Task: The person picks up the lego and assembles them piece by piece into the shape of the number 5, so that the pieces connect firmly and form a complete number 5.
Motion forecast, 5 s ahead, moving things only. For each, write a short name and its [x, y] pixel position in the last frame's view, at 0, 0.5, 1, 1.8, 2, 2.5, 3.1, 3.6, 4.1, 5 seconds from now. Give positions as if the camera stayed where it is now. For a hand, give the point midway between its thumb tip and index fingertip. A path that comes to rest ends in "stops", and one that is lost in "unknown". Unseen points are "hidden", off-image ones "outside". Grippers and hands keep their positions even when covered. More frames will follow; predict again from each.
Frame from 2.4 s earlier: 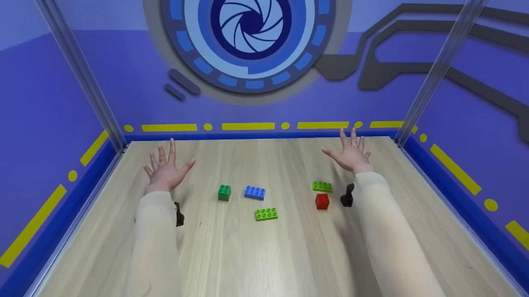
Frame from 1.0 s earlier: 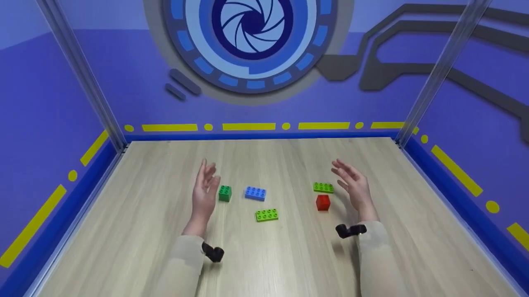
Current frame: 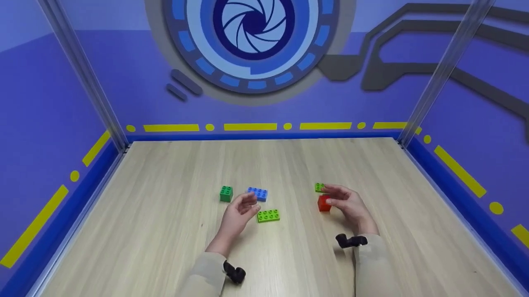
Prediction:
red square brick: [324, 203] [324, 203] [325, 202] [307, 200] [299, 201] [282, 206] [276, 210] stops
left hand: [259, 202] [265, 215] [266, 218] unknown
right hand: [327, 196] [327, 202] [328, 204] [311, 201] [304, 203] [285, 208] [280, 212] stops

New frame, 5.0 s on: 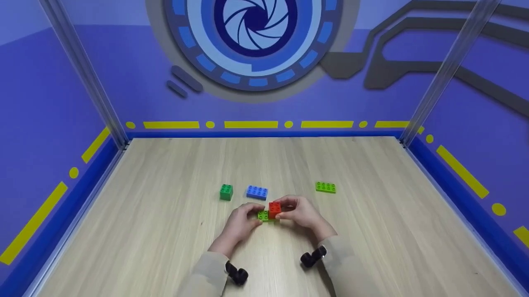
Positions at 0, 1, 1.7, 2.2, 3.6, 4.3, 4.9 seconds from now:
left hand: [266, 217] [266, 216] [266, 217] [266, 216] [264, 209] [259, 193] [258, 193]

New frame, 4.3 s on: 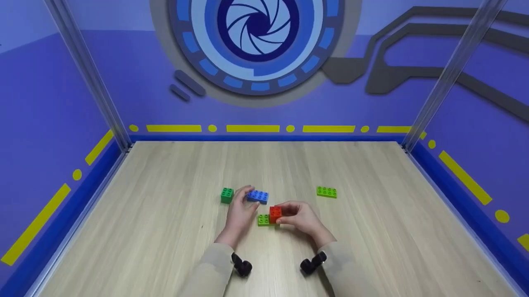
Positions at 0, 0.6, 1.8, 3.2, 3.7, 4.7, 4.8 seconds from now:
blue rectangular brick: [258, 196] [261, 199] [262, 202] [268, 207] stops
left hand: [260, 197] [259, 197] [261, 204] [266, 207] stops

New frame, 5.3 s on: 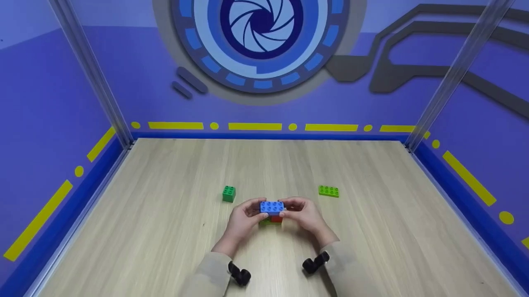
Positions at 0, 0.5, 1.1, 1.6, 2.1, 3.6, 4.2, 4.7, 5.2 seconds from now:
left hand: [270, 208] [270, 209] [270, 209] [269, 209] [270, 209] [269, 208] [262, 201] [247, 193] [233, 192]

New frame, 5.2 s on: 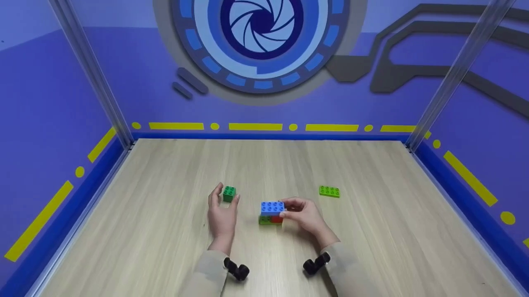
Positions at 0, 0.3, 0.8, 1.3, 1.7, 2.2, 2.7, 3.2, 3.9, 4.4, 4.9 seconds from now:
dark green square brick: [229, 194] [229, 194] [228, 194] [232, 191] [239, 191] [248, 194] [255, 194] [263, 198] [266, 200] stops
left hand: [233, 192] [231, 194] [232, 196] [235, 193] [240, 193] [248, 195] [255, 195] [263, 198] [267, 200] stops

